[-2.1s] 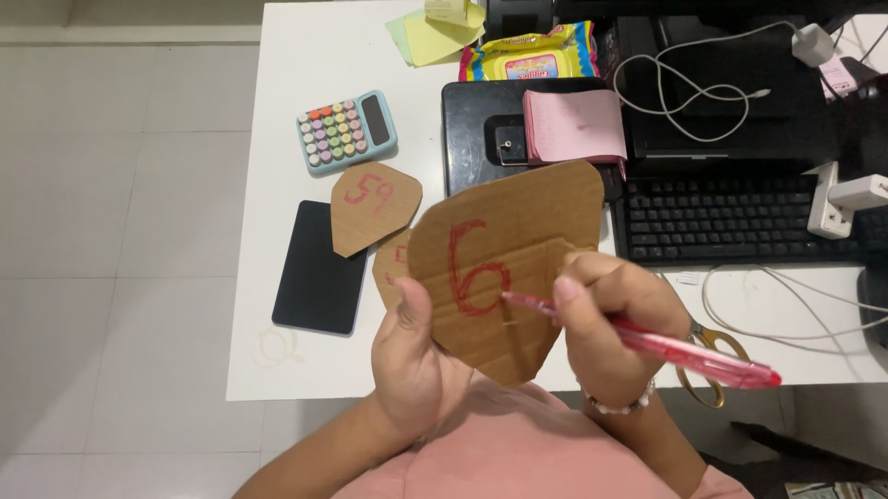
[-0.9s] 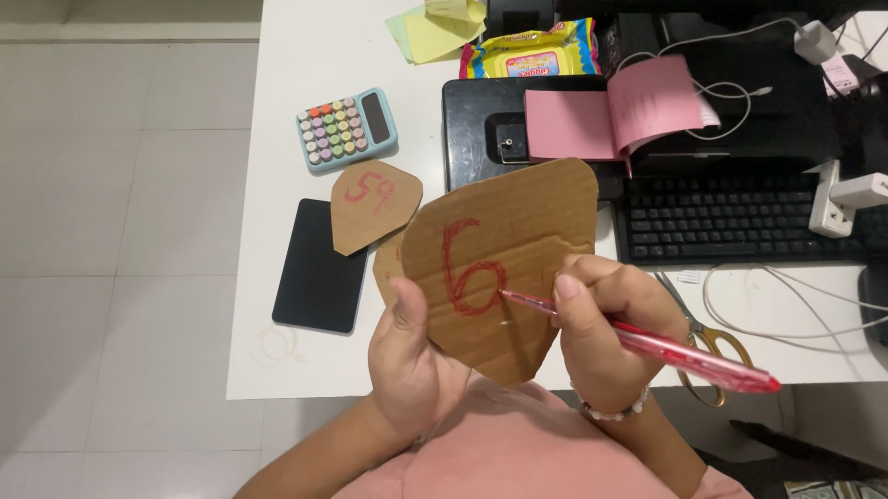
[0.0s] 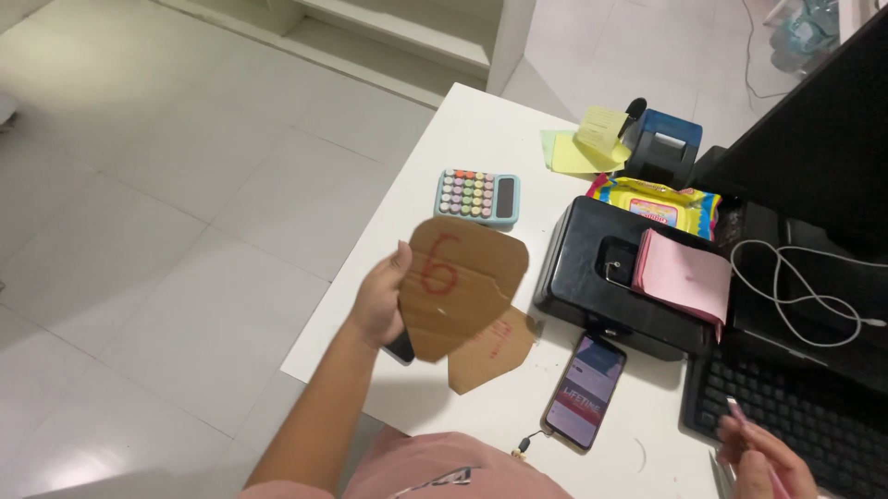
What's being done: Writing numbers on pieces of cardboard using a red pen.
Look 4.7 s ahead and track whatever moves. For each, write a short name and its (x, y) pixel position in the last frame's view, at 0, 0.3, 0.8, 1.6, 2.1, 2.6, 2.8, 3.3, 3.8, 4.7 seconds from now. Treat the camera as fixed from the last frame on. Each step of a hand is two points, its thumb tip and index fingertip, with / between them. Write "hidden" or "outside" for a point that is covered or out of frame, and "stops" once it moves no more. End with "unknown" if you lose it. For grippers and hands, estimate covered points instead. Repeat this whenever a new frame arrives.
large cardboard cutout with a red 6: (459, 281) (522, 323) (576, 364) (580, 367) (579, 370) (577, 367) (576, 369) (574, 368) (577, 365) (595, 335)
red pen: (760, 457) (718, 403) (661, 417) (687, 421) (676, 425) (684, 424) (676, 422) (675, 427) (692, 423) (665, 409)
left hand: (403, 243)/(444, 246) (463, 275)/(506, 269) (515, 314)/(563, 311) (516, 319)/(568, 314) (513, 323)/(562, 317) (511, 321)/(560, 316) (512, 324)/(560, 318) (508, 325)/(555, 316) (506, 326)/(555, 313) (499, 319)/(545, 299)
right hand: (753, 448)/(745, 425) (680, 361)/(685, 357) (593, 361)/(627, 385) (653, 353)/(668, 380) (639, 360)/(657, 384) (641, 353)/(658, 379) (630, 354)/(647, 377) (646, 358)/(660, 384) (639, 355)/(657, 371) (608, 372)/(640, 379)

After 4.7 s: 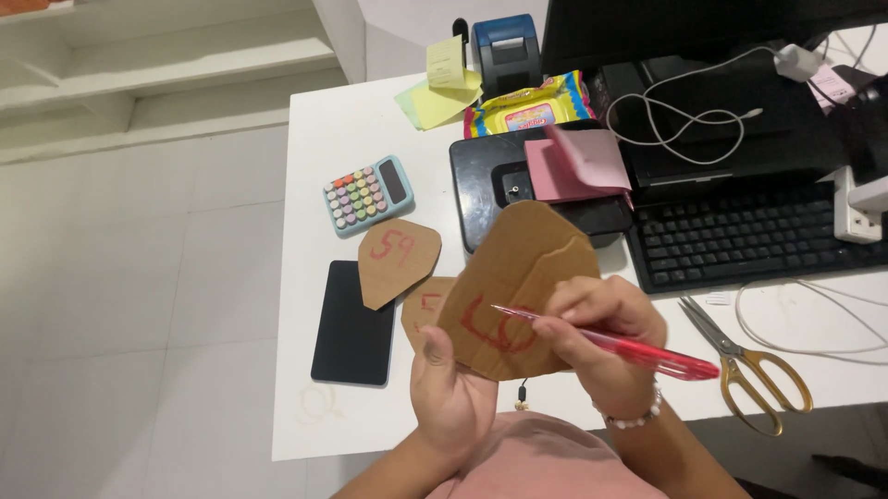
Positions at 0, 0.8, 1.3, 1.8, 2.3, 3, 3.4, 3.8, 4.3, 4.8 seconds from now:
large cardboard cutout with a red 6: (522, 294) (525, 291) (528, 291) (524, 294) (526, 296) (526, 302) (527, 306) (528, 309) stops
red pen: (606, 340) (595, 346) (596, 342) (594, 337) (594, 324) (591, 314) (595, 321) stops
left hand: (419, 329)/(465, 279) (429, 334)/(488, 287) (430, 337)/(486, 291) (436, 331)/(491, 286) (441, 322)/(490, 278) (444, 313)/(496, 277) (442, 311)/(494, 278) (444, 303)/(499, 278) stops
right hand: (543, 328)/(572, 322) (542, 306)/(569, 323) (538, 320)/(562, 333) (529, 317)/(559, 333) (530, 314)/(564, 330) (530, 316)/(565, 323) (534, 319)/(567, 329) (533, 321)/(564, 326) (536, 324)/(563, 327) (541, 296)/(565, 309)

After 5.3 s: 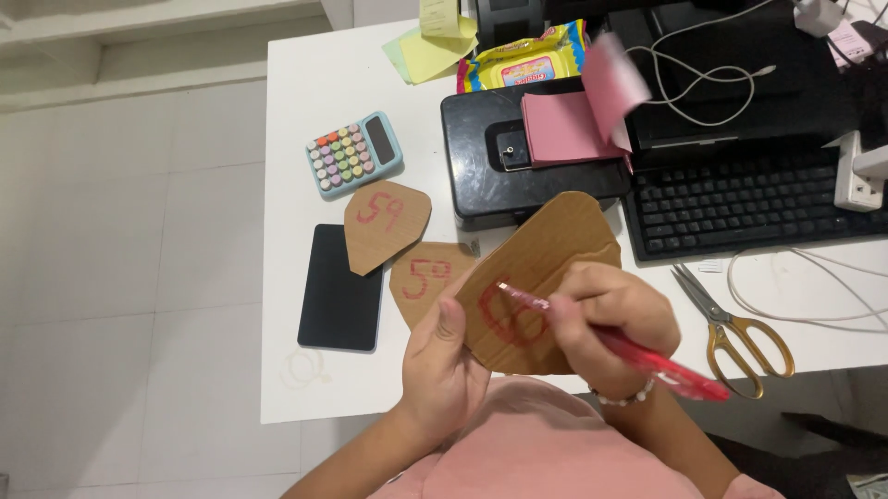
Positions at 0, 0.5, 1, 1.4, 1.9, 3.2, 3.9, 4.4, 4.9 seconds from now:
large cardboard cutout with a red 6: (537, 287) (537, 284) (534, 293) (527, 306) (526, 310) (527, 314) (487, 282) (459, 273) (517, 320)
red pen: (615, 341) (617, 347) (610, 321) (599, 321) (597, 320) (598, 312) (693, 293) (597, 245) (745, 355)
left hand: (439, 293)/(502, 259) (431, 298)/(497, 258) (431, 281)/(491, 252) (443, 266)/(500, 255) (447, 262)/(500, 257) (453, 259)/(505, 257) (441, 255)/(480, 244) (356, 248)/(414, 215) (493, 392)/(514, 336)
right hand: (544, 301)/(573, 322) (545, 304)/(578, 328) (540, 303)/(580, 316) (533, 312)/(573, 324) (530, 311)/(569, 320) (531, 309)/(572, 317) (658, 281)/(659, 276) (532, 247)/(559, 211) (683, 341)/(685, 299)

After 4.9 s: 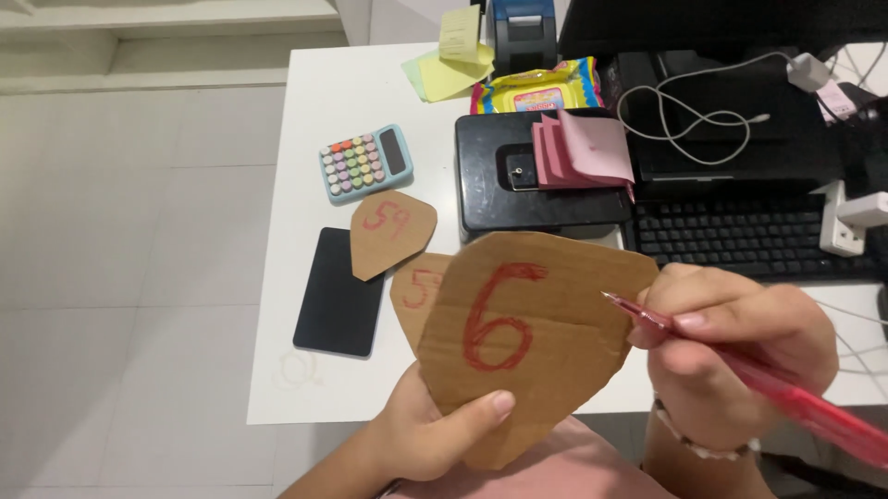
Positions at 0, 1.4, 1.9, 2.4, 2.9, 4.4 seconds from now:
red pen: (756, 377) (711, 405) (720, 383) (717, 384) (720, 384) (701, 403)
left hand: (498, 405)/(519, 351) (499, 415)/(518, 354) (502, 420)/(521, 355) stops
right hand: (699, 360)/(698, 321) (598, 334)/(634, 357) (626, 322)/(649, 346) (638, 303)/(666, 327) (613, 323)/(649, 350) (593, 337)/(628, 363)

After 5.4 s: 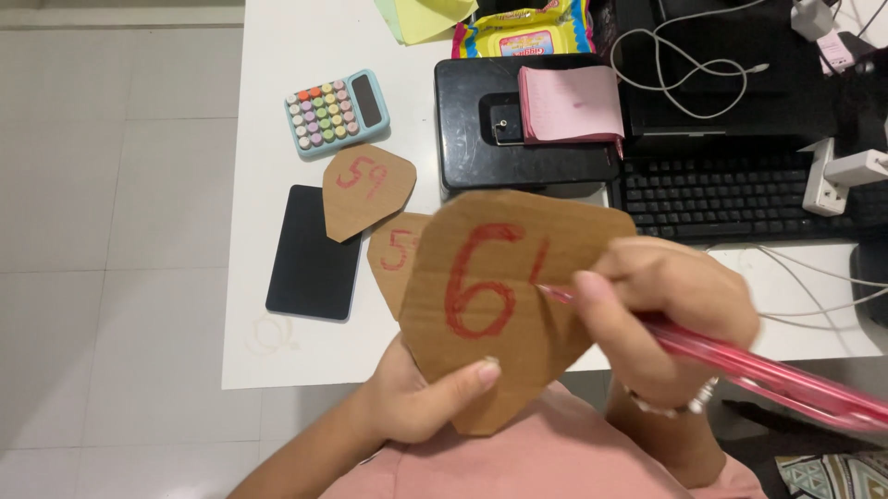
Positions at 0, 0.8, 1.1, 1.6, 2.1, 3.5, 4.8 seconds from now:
red pen: (715, 355) (675, 323) (702, 324) (737, 354) (742, 399) (710, 404) (744, 351)
left hand: (484, 371)/(507, 315) (483, 352)/(493, 294) (483, 352)/(493, 296) (486, 361)/(495, 303) (492, 364)/(505, 302) (493, 362)/(515, 306) (499, 365)/(513, 313)
right hand: (604, 276)/(642, 311) (558, 267)/(603, 298) (578, 263)/(623, 301) (641, 245)/(660, 296) (606, 297)/(637, 346) (630, 298)/(659, 352) (632, 266)/(645, 307)

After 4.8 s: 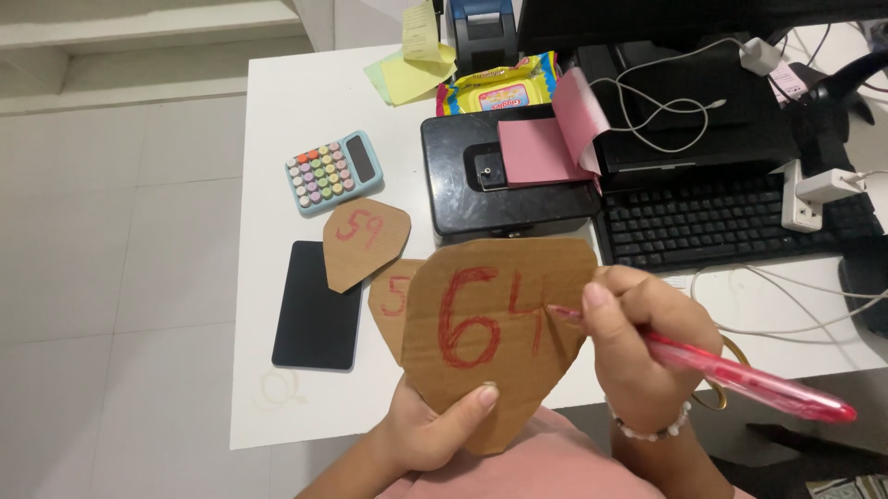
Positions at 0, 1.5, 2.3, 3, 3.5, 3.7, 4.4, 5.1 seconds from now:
red pen: (701, 362) (705, 368) (688, 392) (688, 373) (682, 354) (680, 345) (671, 325) (688, 326)
right hand: (594, 290)/(610, 327) (606, 296)/(635, 346) (556, 330)/(612, 366) (580, 298)/(607, 336) (588, 286)/(608, 330) (599, 273)/(611, 308) (586, 273)/(599, 300) (610, 265)/(625, 301)

